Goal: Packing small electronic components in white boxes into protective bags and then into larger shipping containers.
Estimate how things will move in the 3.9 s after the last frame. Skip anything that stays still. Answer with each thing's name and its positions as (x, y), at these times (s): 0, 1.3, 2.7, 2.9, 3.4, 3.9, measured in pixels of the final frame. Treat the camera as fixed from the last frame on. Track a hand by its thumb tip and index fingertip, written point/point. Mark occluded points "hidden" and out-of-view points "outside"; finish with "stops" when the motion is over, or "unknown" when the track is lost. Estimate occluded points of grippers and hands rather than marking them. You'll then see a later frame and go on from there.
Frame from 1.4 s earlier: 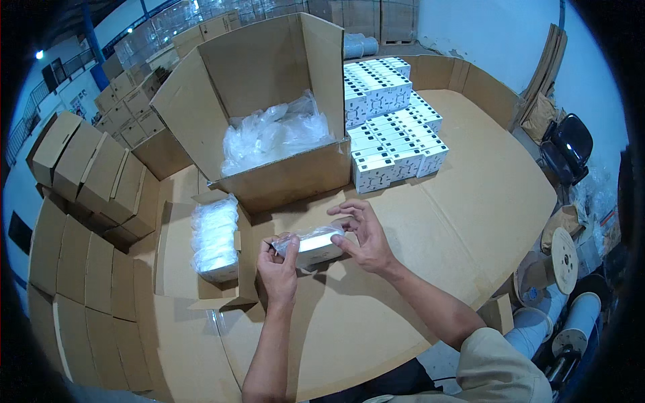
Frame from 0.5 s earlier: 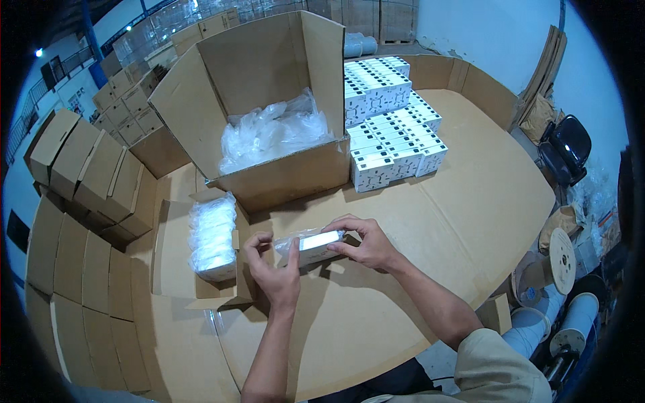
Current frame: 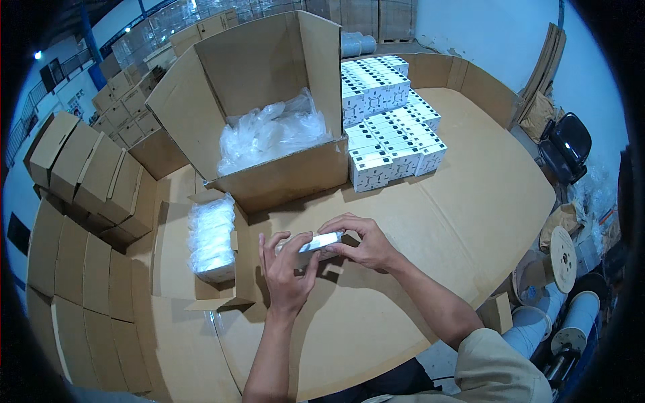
white device in clear plastic bag: (317, 249) (312, 236) (207, 279) (210, 278) stops
left hand: (315, 255)/(309, 239) (323, 314)/(297, 287) (323, 343)/(308, 323) (323, 344)/(308, 324) (329, 342)/(311, 317) (317, 268)/(304, 244)
right hand: (330, 249)/(324, 234) (332, 242)/(325, 219) (242, 276)/(222, 268) (241, 272)/(223, 264) (246, 281)/(226, 259) (331, 233)/(321, 214)

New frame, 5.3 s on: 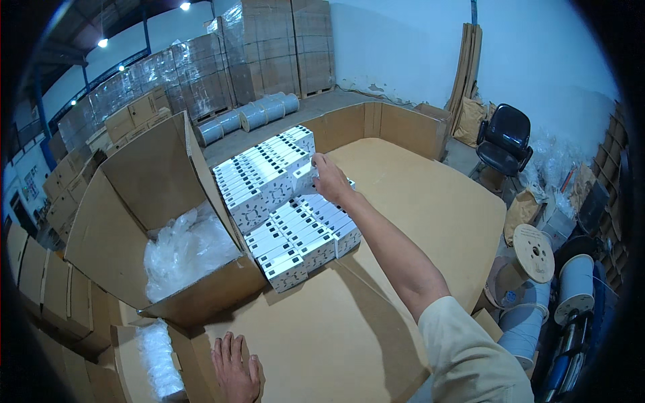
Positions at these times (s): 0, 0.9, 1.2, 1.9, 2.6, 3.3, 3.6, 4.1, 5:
white square device with red logo: (305, 174) (293, 216) (260, 294) (231, 342) (241, 345) (241, 345) (236, 350) stops
right hand: (318, 178)/(311, 161) (308, 217)/(302, 200) (284, 285)/(273, 271) (261, 348)/(249, 339) (269, 342)/(264, 324) (277, 344)/(260, 324) (294, 332)/(267, 313) (293, 335)/(270, 315) (290, 340)/(270, 320)

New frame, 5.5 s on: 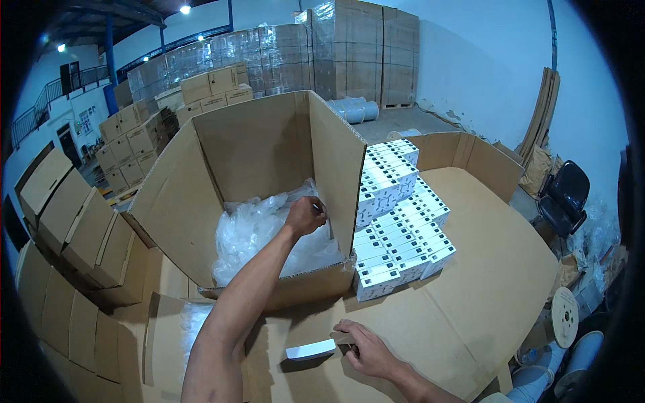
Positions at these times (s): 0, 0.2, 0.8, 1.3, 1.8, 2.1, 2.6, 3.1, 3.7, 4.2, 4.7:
clear plastic bag: hidden hidden hidden hidden hidden (302, 200) (277, 152) (308, 342) (320, 371) (321, 375) (314, 378)
left hand: (326, 215)/(322, 216) (321, 214)/(319, 211) (276, 223)/(279, 218) (291, 204)/(289, 208) (314, 212)/(301, 205) (304, 214)/(307, 208) (269, 158)/(271, 146) (296, 359)/(293, 345) (298, 371)/(301, 375) (286, 372)/(294, 372) (288, 369)/(294, 368)
right hand: (350, 351)/(339, 328) (349, 352)/(337, 328) (341, 355)/(328, 333) (349, 352)/(339, 331) (348, 352)/(338, 332) (347, 351)/(336, 330) (347, 349)/(337, 330) (345, 347)/(340, 327) (346, 355)/(339, 360) (343, 358)/(339, 355) (332, 365)/(329, 360)

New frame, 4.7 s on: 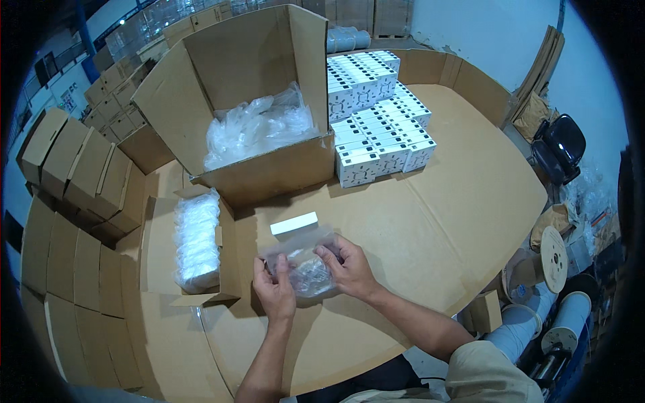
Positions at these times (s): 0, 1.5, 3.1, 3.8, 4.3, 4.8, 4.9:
white square device with red logo: (294, 227) (294, 227) (294, 227) (294, 227) (298, 230) (315, 197) (314, 199)
clear plastic bag: (301, 266) (314, 276) (307, 286) (290, 262) (292, 259) (303, 264) (302, 264)
left hand: (275, 256)/(282, 256) (323, 276)/(309, 265) (325, 285)/(303, 259) (305, 269)/(279, 257) (305, 267)/(279, 253) (313, 273)/(289, 253) (313, 273)/(289, 253)
right hand: (318, 249)/(316, 246) (325, 259)/(324, 248) (305, 281)/(280, 263) (333, 210)/(330, 190) (320, 232)/(311, 208) (338, 209)/(346, 192) (336, 211)/(345, 195)

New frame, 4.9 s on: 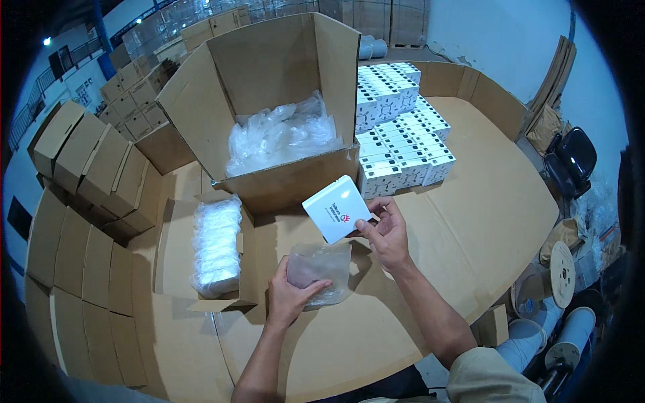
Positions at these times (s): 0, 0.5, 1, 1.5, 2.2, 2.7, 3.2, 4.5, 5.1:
white square device with red logo: (337, 210) (326, 229) (321, 242) (319, 252) (311, 244) (318, 252) (321, 259) (323, 251) (325, 255)
clear plastic bag: (321, 273) (313, 272) (313, 274) (315, 273) (314, 262) (318, 257) (321, 257) stops
left hand: (331, 282)/(307, 261) (325, 277)/(300, 257) (323, 276)/(297, 258) (321, 272)/(302, 261) (306, 244)/(299, 244) (292, 241)/(300, 237) (287, 241)/(297, 228) (317, 252)/(312, 236) (307, 250)/(308, 248)
right hand: (358, 222)/(367, 207) (350, 232)/(358, 218) (344, 239)/(350, 225) (339, 243)/(342, 230) (328, 248)/(325, 239) (334, 235)/(328, 228) (341, 229)/(329, 229) (333, 250)/(327, 234) (340, 244)/(345, 246)

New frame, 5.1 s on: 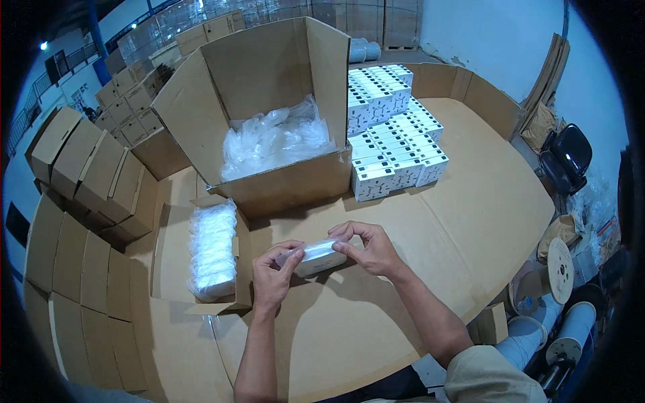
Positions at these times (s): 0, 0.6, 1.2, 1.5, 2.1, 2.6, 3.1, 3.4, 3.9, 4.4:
white square device with red logo: (319, 258) (321, 256) (322, 257) (323, 255) (326, 254) (320, 258) (326, 256) (307, 242) (222, 274) (213, 291)
clear plastic bag: (317, 257) (318, 256) (319, 257) (320, 255) (325, 254) (318, 258) (324, 257) (303, 241) (216, 272) (207, 291)
left hand: (302, 253)/(303, 251) (302, 248)/(290, 244) (304, 249)/(289, 240) (320, 272)/(320, 260) (316, 262)/(317, 251) (318, 260)/(308, 242) (321, 270)/(309, 247) (311, 322)/(287, 295) (300, 366)/(290, 351) (300, 364)/(290, 350)
right hand: (335, 247)/(340, 248) (342, 250)/(334, 234) (336, 257)/(329, 239) (336, 256)/(329, 239) (337, 256)/(329, 240) (333, 259)/(323, 241) (337, 256)/(331, 241) (326, 242)/(320, 229) (247, 278)/(241, 261) (244, 297)/(218, 287)

